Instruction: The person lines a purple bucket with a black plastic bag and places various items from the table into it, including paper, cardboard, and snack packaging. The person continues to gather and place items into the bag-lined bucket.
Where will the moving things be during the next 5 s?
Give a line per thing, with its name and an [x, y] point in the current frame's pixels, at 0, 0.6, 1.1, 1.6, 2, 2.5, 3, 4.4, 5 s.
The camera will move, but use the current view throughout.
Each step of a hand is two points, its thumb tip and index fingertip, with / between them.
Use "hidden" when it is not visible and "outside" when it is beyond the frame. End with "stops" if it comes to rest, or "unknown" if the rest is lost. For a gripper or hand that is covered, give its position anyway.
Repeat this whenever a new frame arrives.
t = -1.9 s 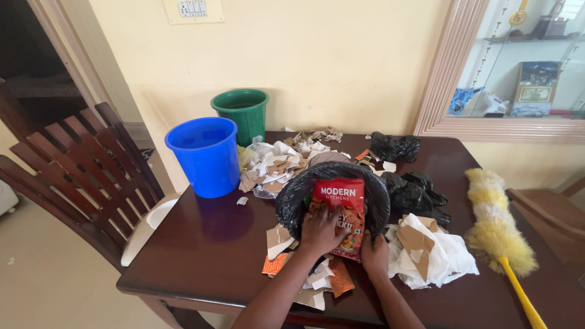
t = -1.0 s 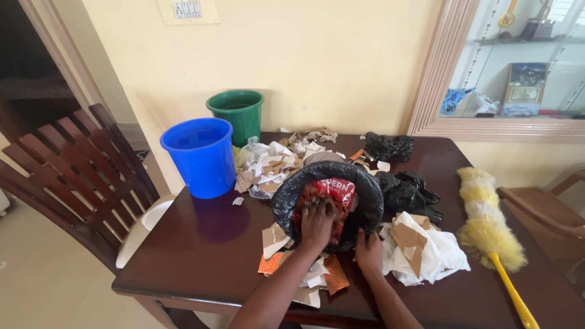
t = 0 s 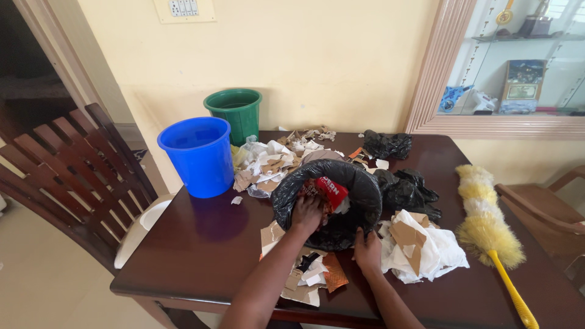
purple bucket lined with black bag: [327, 203] [327, 204] [328, 203] [331, 202] [336, 197] [338, 188] [340, 181] [181, 187] [155, 222]
red snack packet: [325, 195] [324, 195] [324, 195] [328, 196] [182, 211] stops
left hand: [319, 216]/[322, 202] [322, 219]/[321, 207] [319, 219]/[325, 209] [327, 217]/[330, 206] [277, 212]/[269, 208] [298, 208]/[297, 207] [296, 194]/[296, 197] [128, 213]/[126, 224] [100, 240]/[108, 250]
right hand: [358, 228]/[358, 236] [358, 229]/[358, 236] [359, 229]/[358, 238] [361, 229]/[360, 233] [363, 226]/[361, 234] [369, 219]/[366, 228] [399, 220]/[374, 220] [357, 221]/[351, 228] [328, 229]/[332, 228]

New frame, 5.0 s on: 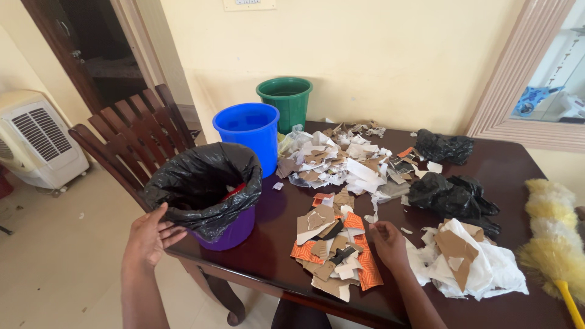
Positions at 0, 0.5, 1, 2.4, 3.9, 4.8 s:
bunch of white tissue and brown cardboard: [467, 260] [467, 260] [467, 260] [467, 260] [464, 264] [460, 269]
left hand: [165, 205]/[171, 214] [157, 206]/[153, 218] [318, 227]/[311, 232] [337, 241]/[324, 223] [336, 248]/[326, 228] [381, 264]/[357, 232]
right hand: [372, 227]/[376, 227] [375, 224]/[375, 211] [388, 228]/[385, 227] [386, 227]/[385, 217] [438, 250]/[439, 243] [436, 261]/[470, 243]

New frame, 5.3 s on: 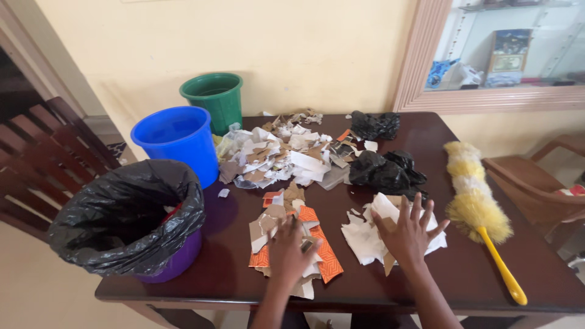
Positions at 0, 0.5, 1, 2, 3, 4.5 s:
white paper piece: [308, 164] [308, 164] [308, 164] [300, 161] [308, 159] [383, 197]
left hand: [320, 241]/[297, 217] [270, 245]/[250, 229] [271, 247]/[255, 231] stops
right hand: [374, 217]/[405, 196] [319, 188]/[317, 174] [314, 188]/[304, 175] [314, 170]/[307, 163] [323, 171]/[315, 163] [388, 198]/[395, 187]

